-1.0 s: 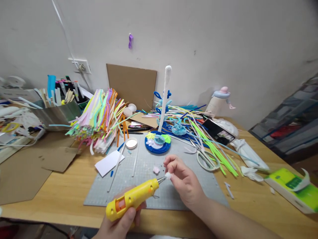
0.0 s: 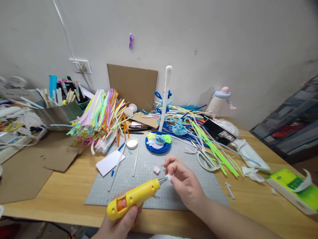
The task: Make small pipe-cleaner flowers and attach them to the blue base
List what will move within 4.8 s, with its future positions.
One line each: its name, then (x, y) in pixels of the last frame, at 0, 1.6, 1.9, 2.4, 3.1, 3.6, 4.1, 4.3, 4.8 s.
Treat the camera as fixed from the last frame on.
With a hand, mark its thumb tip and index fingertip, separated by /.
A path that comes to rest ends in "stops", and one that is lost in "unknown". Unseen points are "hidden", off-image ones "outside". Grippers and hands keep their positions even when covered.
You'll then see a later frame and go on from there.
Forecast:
yellow hot glue gun: (136, 197) (54, 162) (52, 168) stops
small white pipe-cleaner flower piece: (168, 177) (172, 156) (169, 158) (168, 165) (168, 160) (168, 163) (167, 163) (165, 159) (164, 160)
small pale pink pipe-cleaner flower piece: (157, 170) (157, 170) (157, 170) (157, 158) (163, 158) (166, 162) (166, 162) (164, 158) (164, 161)
left hand: (136, 204)/(138, 214) (69, 159)/(57, 157) (151, 166)/(153, 164) (164, 159)/(164, 158) (165, 162)/(164, 158) (166, 167)/(166, 161) (166, 167)/(165, 162) (165, 162)/(164, 156) (165, 164)/(166, 158)
right hand: (168, 176)/(170, 179) (172, 156)/(169, 156) (168, 157)/(167, 157) (165, 165)/(164, 165) (170, 161)/(171, 164) (170, 164)/(171, 166) (169, 162)/(170, 164) (170, 157)/(168, 160) (167, 159)/(163, 165)

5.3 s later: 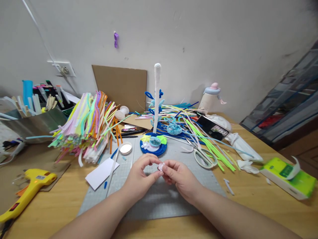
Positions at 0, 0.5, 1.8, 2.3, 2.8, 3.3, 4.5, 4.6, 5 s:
small white pipe-cleaner flower piece: (161, 167) (161, 168) (162, 169) (162, 169) (161, 169) (158, 167) (152, 151) stops
small pale pink pipe-cleaner flower piece: (160, 169) (161, 170) (161, 169) (161, 169) (159, 169) (156, 168) (150, 151) stops
left hand: (162, 172)/(161, 165) (162, 172)/(161, 166) (161, 169)/(158, 173) (161, 168)/(157, 172) (161, 168)/(155, 171) (158, 165)/(153, 168) (145, 161)/(147, 160) (146, 158)/(147, 156) (139, 152)/(140, 150)
right hand: (163, 165)/(161, 173) (164, 165)/(162, 172) (160, 169)/(161, 172) (160, 169)/(160, 172) (159, 169)/(160, 172) (159, 167)/(161, 169) (154, 153)/(156, 156) stops

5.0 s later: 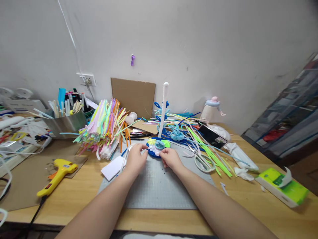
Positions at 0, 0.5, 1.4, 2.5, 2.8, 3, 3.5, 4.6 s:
yellow hot glue gun: (59, 175) (61, 172) (121, 184) (123, 189) (122, 190) (121, 193) (84, 166) (71, 168)
small white pipe-cleaner flower piece: (158, 153) (159, 153) (154, 175) (154, 177) (152, 179) (150, 178) (159, 153) (158, 152)
small pale pink pipe-cleaner flower piece: (156, 153) (158, 153) (153, 175) (153, 178) (151, 180) (148, 179) (157, 153) (157, 153)
left hand: (147, 151)/(148, 149) (68, 172)/(57, 176) (119, 186)/(125, 190) (123, 192)/(124, 196) (122, 194)/(120, 192) (122, 199)/(119, 203) (94, 168)/(87, 176) (82, 167)/(63, 161)
right hand: (160, 154)/(161, 156) (160, 154)/(161, 157) (161, 180)/(157, 176) (160, 183)/(156, 181) (157, 184)/(154, 182) (156, 182)/(153, 181) (159, 153)/(161, 156) (160, 154)/(160, 156)

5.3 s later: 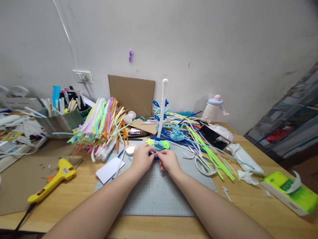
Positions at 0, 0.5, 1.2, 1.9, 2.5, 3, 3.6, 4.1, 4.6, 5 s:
small white pipe-cleaner flower piece: (157, 153) (156, 154) (156, 155) (156, 155) (156, 155) (156, 155) (152, 155) (150, 154) stops
small pale pink pipe-cleaner flower piece: (155, 153) (155, 153) (155, 154) (155, 154) (155, 154) (155, 154) (151, 154) (149, 153) stops
left hand: (156, 154)/(157, 154) (156, 155)/(156, 156) (144, 148)/(146, 144) (144, 155)/(146, 148) (149, 152)/(150, 152) (143, 150)/(145, 144) (146, 157)/(141, 143) (146, 157)/(143, 144) (144, 155)/(144, 141) (149, 159)/(158, 161)
right hand: (157, 155)/(158, 157) (167, 149)/(168, 151) (170, 149)/(172, 147) (169, 147)/(168, 144) (160, 156)/(159, 156) (163, 152)/(163, 151) (174, 143)/(171, 145) (171, 145)/(169, 145) (174, 144)/(177, 147) (175, 143)/(175, 156)

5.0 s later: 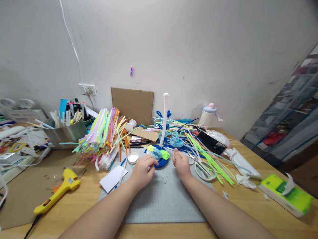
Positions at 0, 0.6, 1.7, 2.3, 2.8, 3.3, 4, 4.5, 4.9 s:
bundle of pastel pipe cleaners: (97, 131) (97, 131) (97, 131) (97, 131) (97, 131) (102, 126) (97, 124) (72, 110) (77, 115)
left hand: (152, 166)/(161, 167) (152, 165)/(159, 167) (91, 147)/(89, 138) (74, 154)/(57, 150) (102, 121)/(103, 120) (107, 133)/(101, 125) (99, 128)/(90, 123) (80, 127)/(62, 123) (71, 121)/(67, 115)
right hand: (176, 150)/(176, 162) (154, 175)/(158, 182) (153, 180)/(156, 184) (153, 180)/(156, 184) stops

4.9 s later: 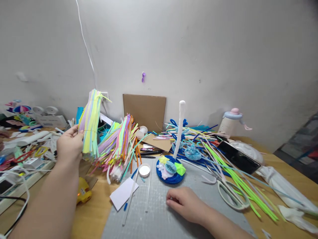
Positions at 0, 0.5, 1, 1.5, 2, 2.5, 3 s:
bundle of pastel pipe cleaners: (91, 124) (97, 132) (131, 181) (151, 186) (158, 194) (159, 198) (160, 197)
left hand: (86, 130)/(82, 124) (96, 135)/(90, 128) (137, 175)/(138, 164) (147, 185)/(147, 176) (161, 197)/(159, 186) (157, 197)/(159, 185) (159, 194)/(160, 186)
right hand: (168, 202)/(169, 205) (169, 202)/(169, 204) (167, 198)/(166, 201) (161, 214)/(159, 189) (162, 207)/(159, 201) (165, 201)/(159, 199) (165, 203)/(158, 199)

